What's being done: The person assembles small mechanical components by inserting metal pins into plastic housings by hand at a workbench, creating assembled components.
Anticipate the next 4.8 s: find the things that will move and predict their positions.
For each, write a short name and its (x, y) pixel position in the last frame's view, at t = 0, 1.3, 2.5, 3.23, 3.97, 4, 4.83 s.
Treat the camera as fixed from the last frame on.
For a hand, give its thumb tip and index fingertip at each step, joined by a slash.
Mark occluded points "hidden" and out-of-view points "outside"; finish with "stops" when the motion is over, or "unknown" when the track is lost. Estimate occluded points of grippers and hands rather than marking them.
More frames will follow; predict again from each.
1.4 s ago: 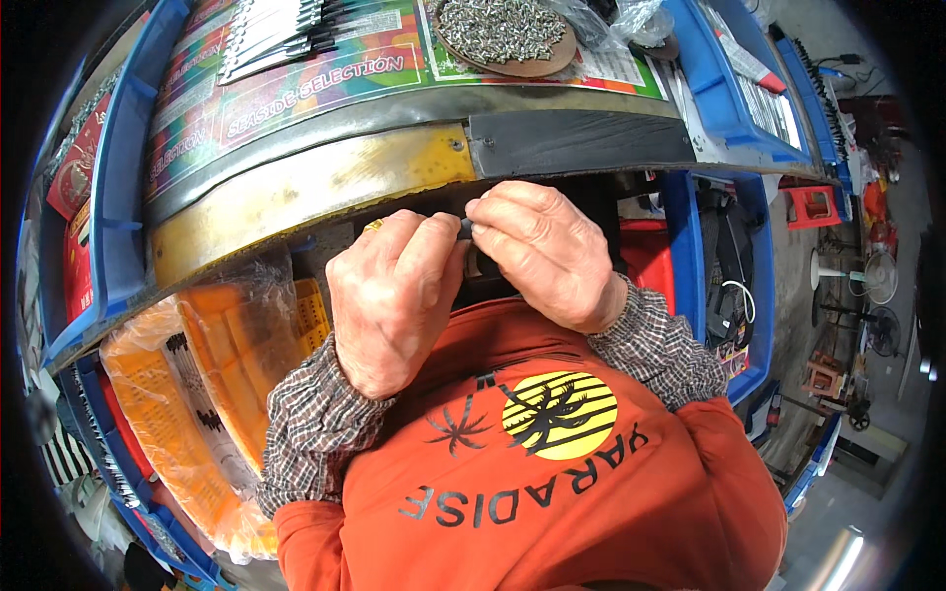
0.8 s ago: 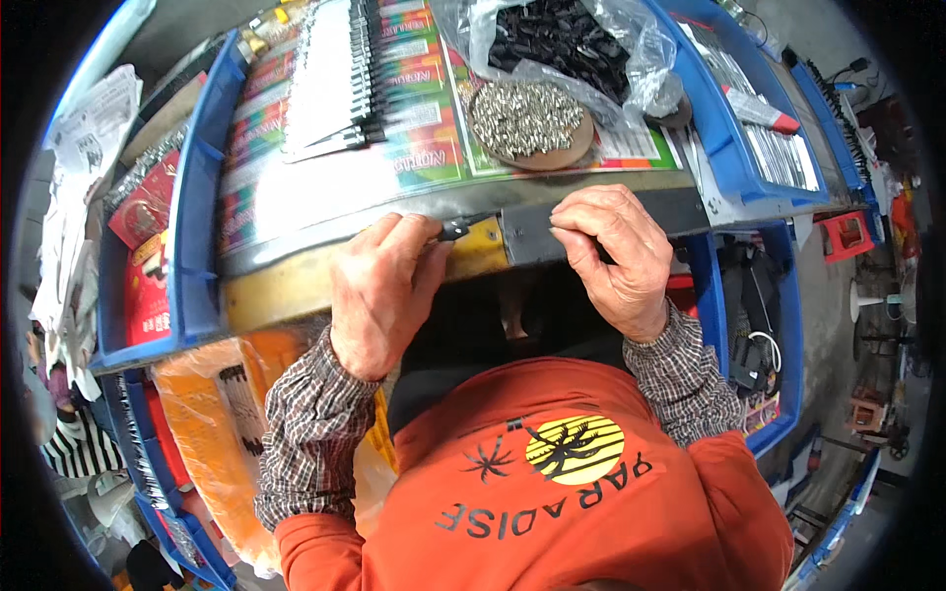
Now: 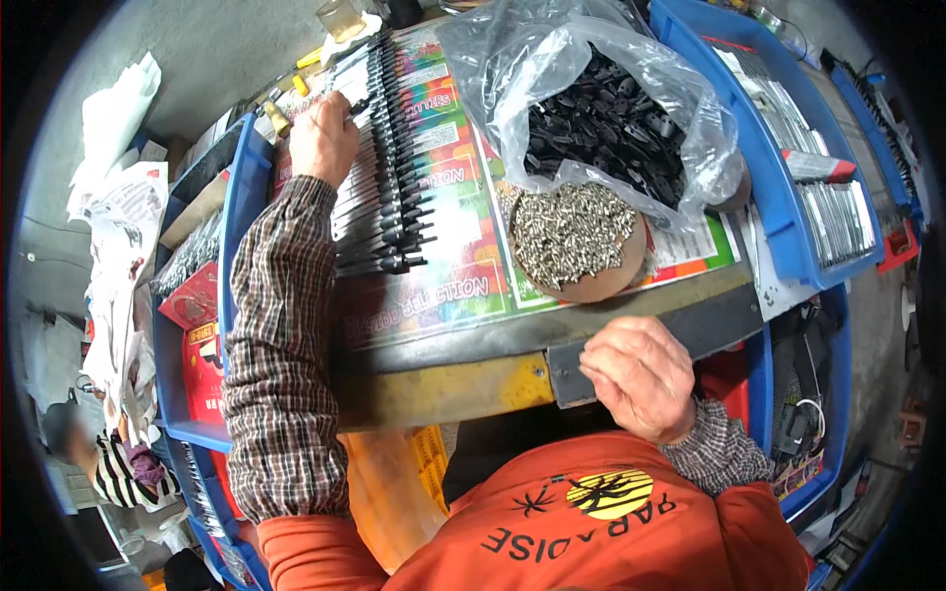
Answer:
metal compass with black plastic head: (358, 106) (367, 47) (368, 48) hidden hidden hidden hidden
left hand: (345, 117)/(339, 110) (358, 61)/(357, 50) (359, 62)/(358, 41) (255, 131)/(260, 125) (228, 324)/(221, 321) (228, 324)/(221, 321) (202, 323)/(198, 321)
right hand: (592, 367)/(593, 355) (592, 405)/(586, 386) (590, 400)/(586, 386) (592, 367)/(592, 356) (603, 329)/(602, 328) (603, 329)/(601, 328) (681, 331)/(690, 333)

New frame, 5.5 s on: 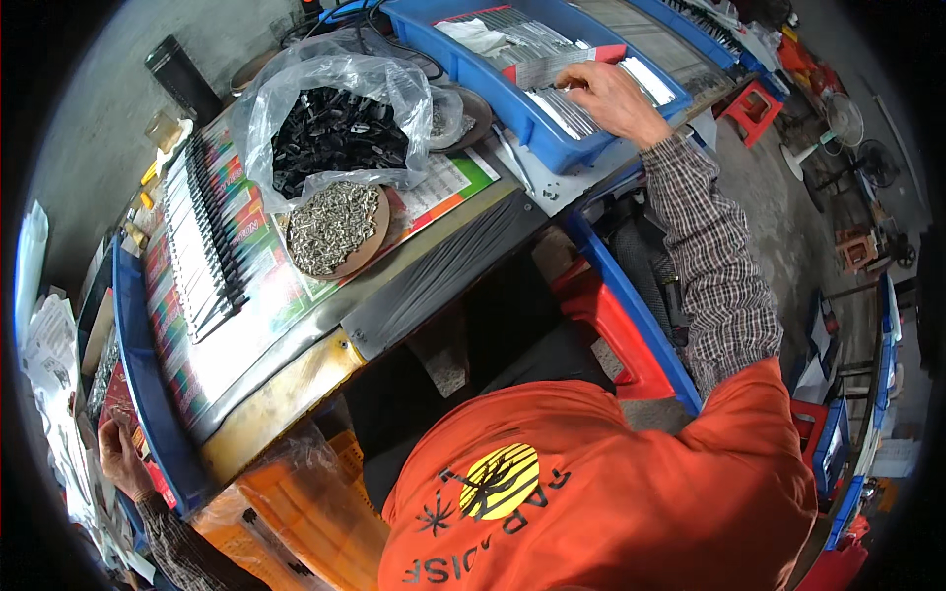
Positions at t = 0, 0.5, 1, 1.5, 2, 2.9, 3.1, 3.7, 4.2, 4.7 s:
slim silver metal leg: hidden hidden (216, 410) (292, 374) (362, 391) (373, 375) (371, 374) (388, 394) (383, 364) (373, 364)
slim silver metal leg: hidden hidden (569, 95) (495, 211) (392, 369) (383, 369) (382, 368) (393, 392) (390, 365) (378, 367)
left hand: (117, 419)/(119, 420) (139, 399)/(134, 388) (201, 390)/(195, 379) (292, 384)/(291, 369) (361, 392)/(361, 377) (376, 385)/(379, 370) (375, 384)/(378, 370) (387, 391)/(394, 384) (403, 379)/(386, 363) (378, 374)/(368, 362)
right hand: (570, 87)/(564, 76) (555, 94)/(550, 80) (569, 108)/(574, 99) (496, 217)/(497, 207) (398, 389)/(357, 348) (394, 395)/(354, 351) (395, 394)/(355, 349) (392, 376)/(361, 347) (387, 366)/(382, 355) (392, 262)/(390, 253)

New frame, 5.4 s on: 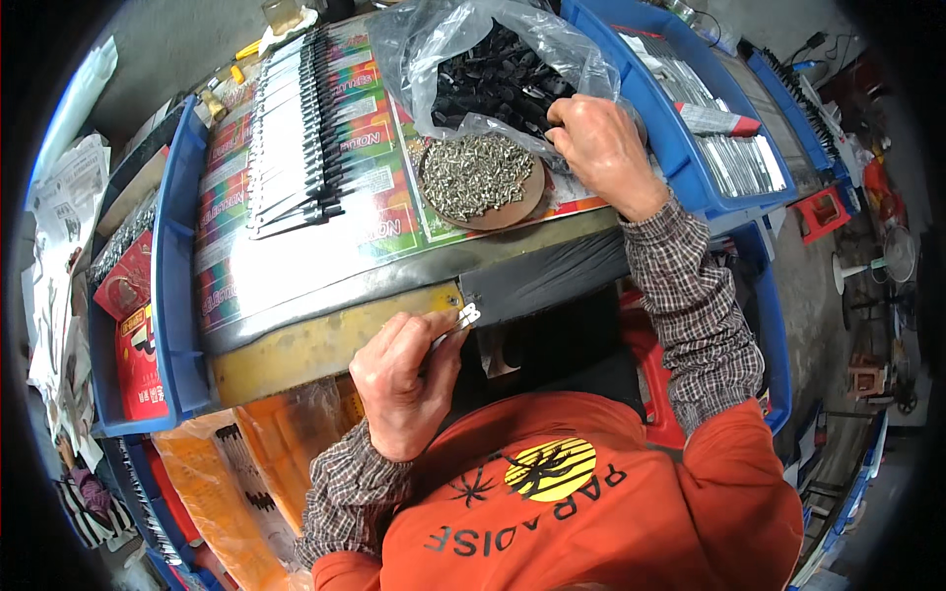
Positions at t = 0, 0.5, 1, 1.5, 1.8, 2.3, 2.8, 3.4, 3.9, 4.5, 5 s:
slim silver metal leg: (457, 321) (465, 334) (490, 363) (477, 383) (481, 391) hidden hidden hidden hidden hidden hidden
slim silver metal leg: (461, 325) (469, 338) (494, 367) (480, 387) (483, 394) hidden hidden hidden hidden hidden hidden
black plastic housing with stem: hidden (568, 142) (528, 336) (511, 363) (511, 376) (514, 380) (511, 389) (513, 397) (512, 394) (511, 388) (498, 365)
left hand: (448, 336)/(447, 323) (459, 346)/(458, 337) (486, 373)/(488, 362) (483, 382)/(490, 370) (487, 391)/(494, 379) (492, 396)/(495, 386) (492, 404)/(492, 393) (498, 410)/(497, 399) (496, 406)/(495, 394) (494, 399)/(494, 389) (481, 380)/(478, 368)
right hand: (551, 128)/(562, 122) (570, 159)/(567, 136) (540, 337)/(533, 314) (523, 356)/(514, 342) (526, 374)/(517, 357) (517, 390)/(507, 367) (514, 396)/(509, 378) (516, 400)/(511, 389) (516, 398)/(509, 386) (516, 391)/(509, 379) (533, 340)/(523, 319)

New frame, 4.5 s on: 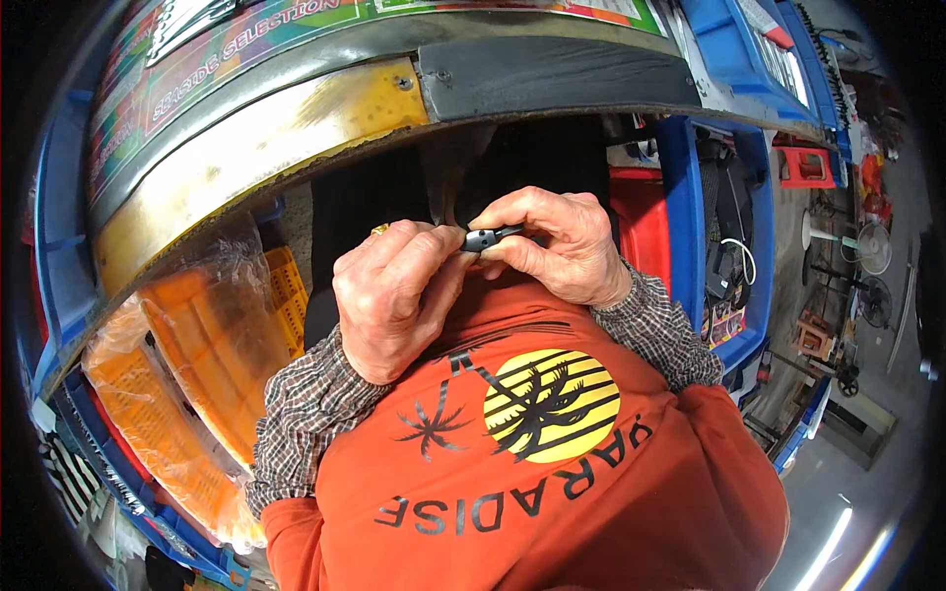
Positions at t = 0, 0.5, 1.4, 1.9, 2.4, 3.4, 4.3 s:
black plastic housing with stem: (480, 239) (467, 199) (401, 159) (409, 160) (449, 190) (462, 211) (452, 181)
tiny metal pin: hidden hidden hidden (516, 9) (449, 162) (467, 202) hidden
left hand: (454, 254)/(456, 238) (439, 222)/(437, 200) (377, 194)/(367, 168) (387, 188)/(376, 165) (423, 219)/(423, 185) (444, 230)/(439, 213) (423, 209)/(424, 181)
right hand: (487, 243)/(478, 226) (524, 165)/(513, 131) (522, 25)/outside (529, 10)/outside (469, 159)/(479, 137) (476, 201)/(487, 187) (517, 109)/(527, 89)

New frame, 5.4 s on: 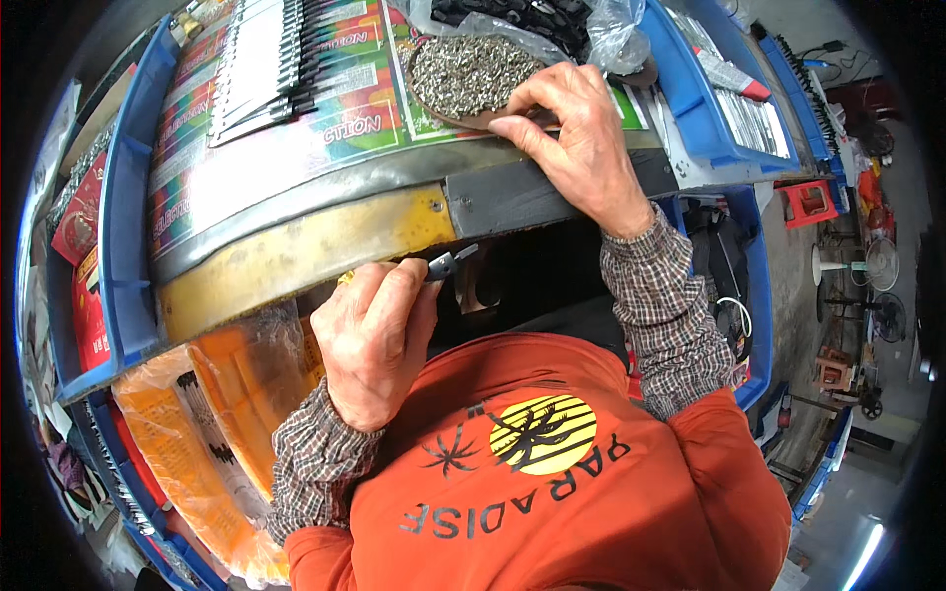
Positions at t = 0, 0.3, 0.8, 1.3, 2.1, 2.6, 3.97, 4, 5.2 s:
black plastic housing with stem: (440, 266) (436, 271) (444, 278) (457, 287) (448, 285) (437, 251) outside outside outside
tiny metal pin: hidden (500, 117) (484, 201) (463, 279) hidden hidden hidden hidden hidden
left hand: (421, 288)/(418, 275) (419, 297)/(416, 278) (429, 303)/(420, 285) (443, 307)/(436, 291) (439, 303)/(435, 286) (415, 272)/(412, 258) outside outside outside
right hand: (497, 127)/(519, 111) (509, 119)/(512, 107) (494, 204)/(499, 191) (472, 283)/(484, 270) (477, 307)/(468, 288) (524, 226)/(527, 211) (531, 231)/(528, 200) (531, 235)/(528, 201) (527, 243)/(524, 210)

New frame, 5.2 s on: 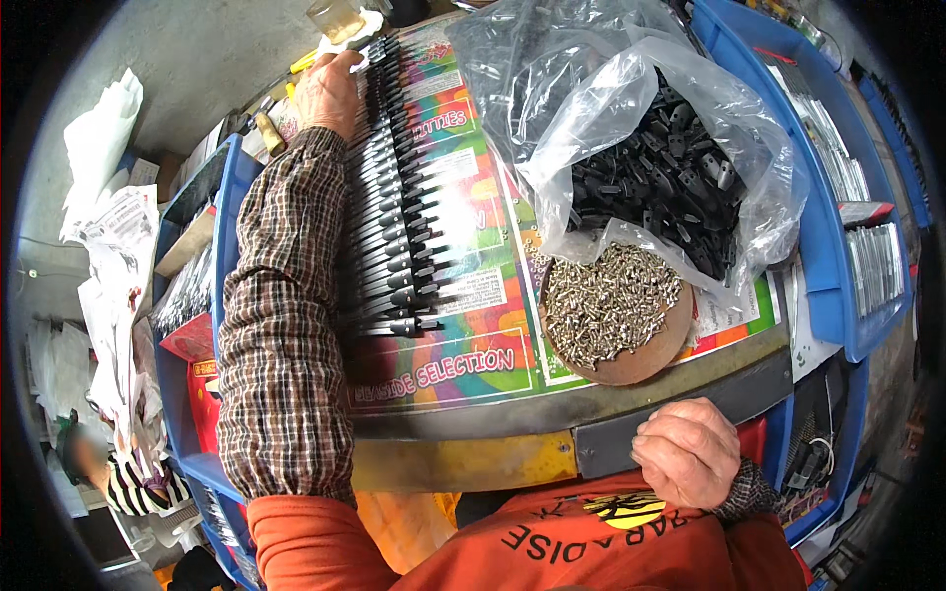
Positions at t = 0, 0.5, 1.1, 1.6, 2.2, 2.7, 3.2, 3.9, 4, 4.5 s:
slim silver metal leg: hidden hidden hidden hidden hidden hidden hidden (263, 369) (292, 376) (421, 436)
slim silver metal leg: hidden hidden hidden hidden hidden hidden hidden (844, 220) (848, 226) (855, 317)
left hand: (351, 70)/(356, 57) (275, 114)/(272, 117) (218, 357)/(218, 356) (230, 350)/(227, 348) (227, 324)/(213, 335) (205, 337)/(201, 335) (190, 331)/(186, 321) (250, 380)/(248, 359) (280, 385)/(278, 368) (420, 447)/(421, 436)
right hand: (636, 448)/(637, 439) (642, 421)/(648, 416) (654, 388)/(659, 389) (654, 399)/(655, 401) (732, 411)/(744, 410) (871, 317)/(874, 312) (850, 220)/(842, 198) (846, 230)/(850, 220) (848, 239)/(852, 236) (843, 336)/(846, 317)

